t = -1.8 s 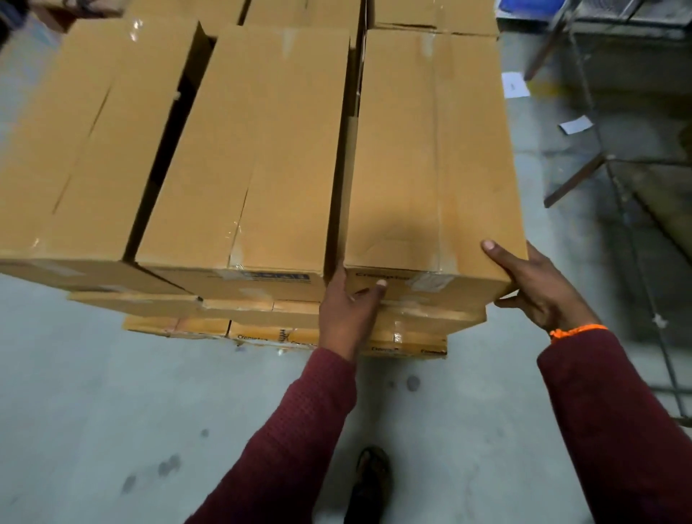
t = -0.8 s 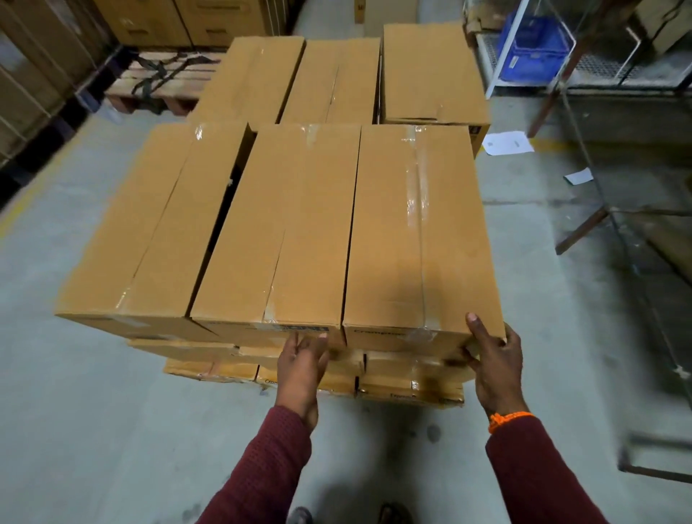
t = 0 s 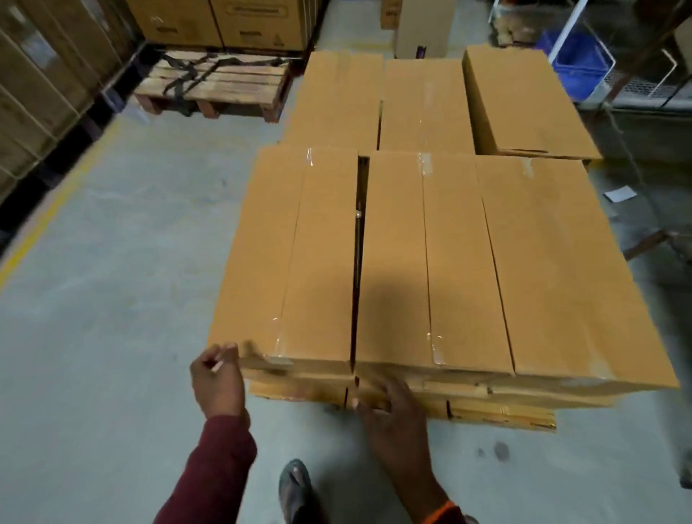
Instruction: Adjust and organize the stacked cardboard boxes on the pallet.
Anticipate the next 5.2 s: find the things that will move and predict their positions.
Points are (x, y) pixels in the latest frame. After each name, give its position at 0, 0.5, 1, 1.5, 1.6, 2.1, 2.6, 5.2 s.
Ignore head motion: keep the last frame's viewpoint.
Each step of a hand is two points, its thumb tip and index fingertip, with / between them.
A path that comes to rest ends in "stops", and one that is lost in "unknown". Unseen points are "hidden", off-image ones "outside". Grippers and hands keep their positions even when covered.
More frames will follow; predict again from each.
taped brown cardboard box: (294, 254) (305, 251) (311, 256) (318, 266) stops
left hand: (235, 342)/(225, 347) (250, 270)/(247, 249) (251, 273)/(248, 244) (227, 249)/(247, 234) (219, 226)/(240, 215) (220, 162)/(231, 166) (265, 123)/(273, 129) unknown
right hand: (358, 398)/(367, 376) (333, 367)/(335, 339) (323, 386)/(343, 338) (270, 270)/(314, 254) (230, 237)/(266, 224) (207, 156)/(221, 159) (255, 136)/(262, 158) unknown

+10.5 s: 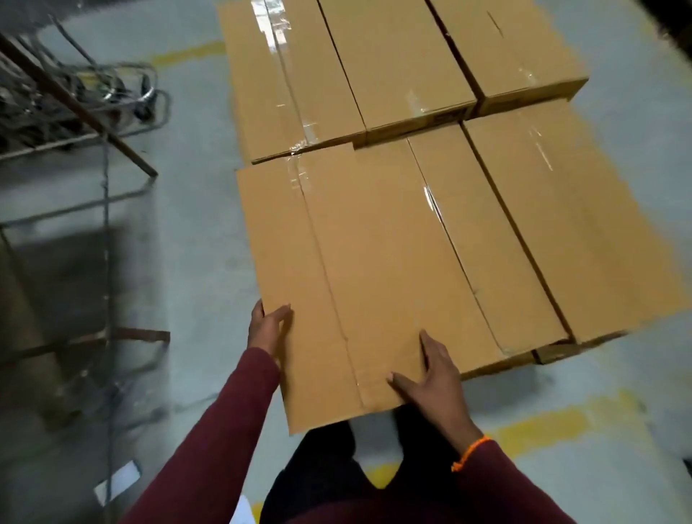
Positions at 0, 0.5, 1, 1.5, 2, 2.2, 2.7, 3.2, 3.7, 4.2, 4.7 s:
plain brown cardboard box: (330, 281) (336, 282) (326, 284) (313, 286) stops
left hand: (293, 307)/(281, 298) (307, 305)/(268, 296) (341, 321)/(302, 299) (509, 345)/(459, 312) (539, 426)/(504, 384) (552, 449)/(521, 410) (538, 414)/(518, 391) (499, 361)/(495, 361) (497, 362)/(493, 362) (521, 362)/(514, 358) (532, 370)/(524, 365)
right hand: (391, 379)/(424, 334) (413, 400)/(409, 329) (462, 374)/(459, 312) (552, 362)/(558, 300) (598, 420)/(598, 358) (619, 462)/(617, 404) (562, 400)/(573, 374) (560, 347)/(572, 335) (564, 347)/(570, 337) (596, 338)/(601, 328) (619, 349)/(632, 330)

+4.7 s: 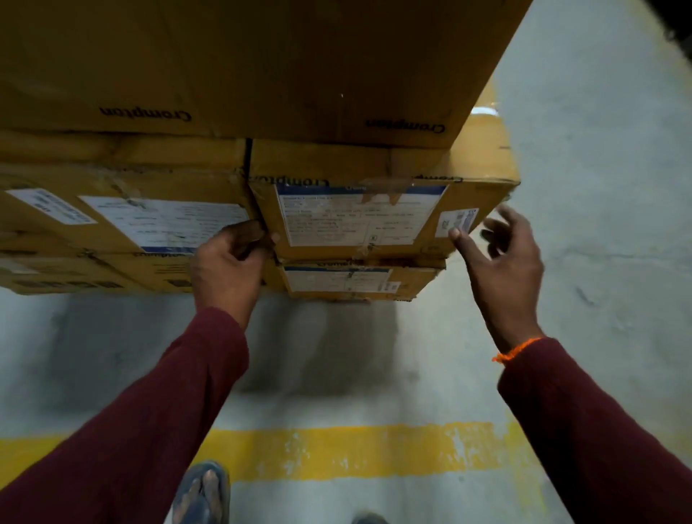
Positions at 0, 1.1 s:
left hand: (273, 236)/(264, 225) outside
right hand: (455, 228)/(494, 203) outside

